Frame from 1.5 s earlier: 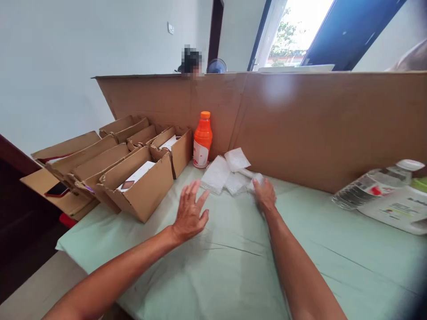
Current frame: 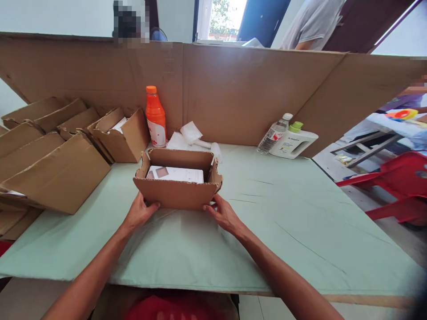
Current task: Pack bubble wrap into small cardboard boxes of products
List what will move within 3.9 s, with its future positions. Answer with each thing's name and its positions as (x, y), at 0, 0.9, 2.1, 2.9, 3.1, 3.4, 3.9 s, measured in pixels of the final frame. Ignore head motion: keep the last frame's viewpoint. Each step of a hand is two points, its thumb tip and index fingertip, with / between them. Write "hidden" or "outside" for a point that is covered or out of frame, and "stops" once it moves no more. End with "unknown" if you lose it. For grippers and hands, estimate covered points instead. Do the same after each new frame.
cardboard box with white carton: (178, 182) (177, 172) (179, 169) (181, 159) (182, 153) (179, 157) (179, 157)
bubble wrap strip: (216, 151) (222, 149) (229, 211) (223, 225) (223, 225) (223, 225) (207, 238)
left hand: (160, 201)/(154, 189) (163, 191)/(158, 187) (161, 235)/(164, 224) (162, 177)/(160, 168) (163, 171)/(161, 162) (164, 204)/(165, 189) (188, 237)/(203, 235)
right hand: (204, 205)/(201, 194) (226, 160)/(218, 152) (254, 229)/(250, 220) (201, 174)/(202, 168) (199, 168)/(201, 161) (226, 204)/(221, 193) (222, 260)/(216, 258)

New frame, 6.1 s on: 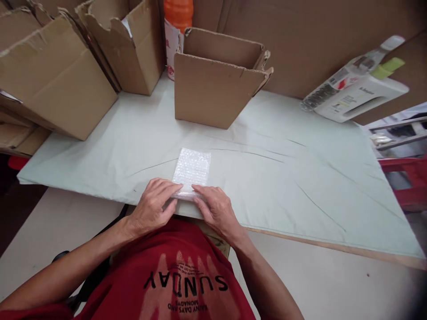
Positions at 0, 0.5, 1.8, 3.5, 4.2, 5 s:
cardboard box with white carton: (218, 81) (218, 81) (221, 87) (201, 137) (292, 158) outside
bubble wrap strip: (191, 173) (192, 165) (281, 159) (248, 133) (248, 133) hidden
left hand: (174, 197)/(184, 186) (175, 172)/(172, 157) (198, 93)/(209, 96) unknown
right hand: (197, 196)/(189, 186) (197, 183)/(192, 173) (294, 159)/(307, 147) (253, 160)/(256, 141) (284, 205)/(312, 181) (391, 157)/outside

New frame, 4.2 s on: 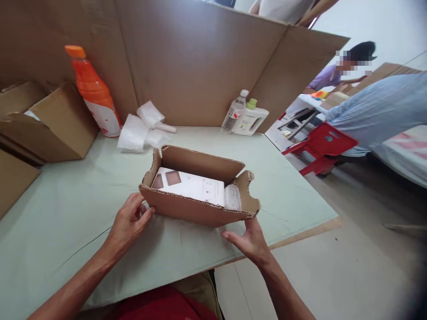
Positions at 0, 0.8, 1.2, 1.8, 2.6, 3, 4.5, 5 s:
cardboard box with white carton: (199, 192) (283, 141) (250, 133) stops
cardboard box with purple tissue packs: (15, 180) (15, 180) (15, 180) (15, 180) (88, 209) (131, 212) hidden hidden
left hand: (153, 208)/(152, 207) (202, 206)/(208, 197) (205, 206)/(209, 198) (40, 176)/(35, 155) outside (68, 247)/(62, 224) unknown
right hand: (220, 228)/(234, 195) (275, 157)/(307, 146) (254, 168)/(260, 165) (182, 213)/(173, 198) (177, 214)/(172, 200) (161, 235)/(158, 212) (171, 137)/(168, 138) (147, 137)/(135, 133)

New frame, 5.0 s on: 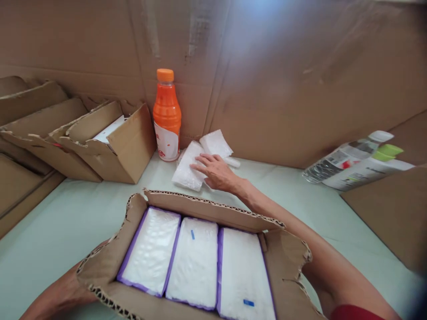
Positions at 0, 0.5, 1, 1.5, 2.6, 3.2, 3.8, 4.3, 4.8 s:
cardboard box with purple tissue packs: hidden hidden (177, 227) (192, 206) (203, 256) stops
bubble wrap strip: (190, 167) (245, 128) (302, 260) (302, 260) outside outside outside outside outside
right hand: (205, 174)/(192, 167) (255, 140)/(252, 144) (327, 309)/(316, 280) (248, 259)/(245, 231) outside outside outside outside outside

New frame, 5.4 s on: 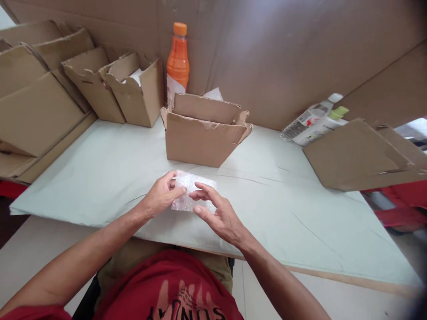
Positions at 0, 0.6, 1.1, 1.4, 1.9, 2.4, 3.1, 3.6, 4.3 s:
bubble wrap strip: (193, 193) (186, 192) (186, 193) (186, 193) (194, 200) (198, 200) (208, 123) (210, 120) (205, 119)
left hand: (188, 187)/(186, 176) (166, 183)/(171, 172) (165, 181)/(168, 176) (163, 185)/(161, 184) (173, 194)/(168, 179) (173, 194)/(179, 194) unknown
right hand: (196, 206)/(194, 185) (205, 197)/(198, 194) (217, 192)/(213, 189) (208, 190)/(212, 191) (220, 202)/(224, 183) (222, 205)/(216, 202) (213, 111)/(223, 133) (218, 111)/(229, 127) (224, 146)/(233, 129)

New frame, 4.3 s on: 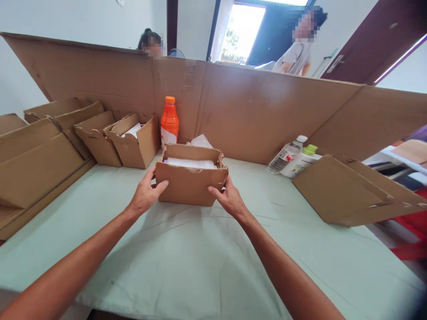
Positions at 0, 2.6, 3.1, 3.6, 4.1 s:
cardboard box with purple tissue packs: (190, 177) (312, 229) (312, 229) (312, 229) hidden
cardboard box with white carton: (136, 140) (136, 140) (136, 140) (135, 144) (114, 187)
left hand: (166, 180)/(160, 164) (185, 254)/(195, 242) (142, 161)/(143, 144) (126, 147)/(129, 133) (54, 225)/(18, 198)

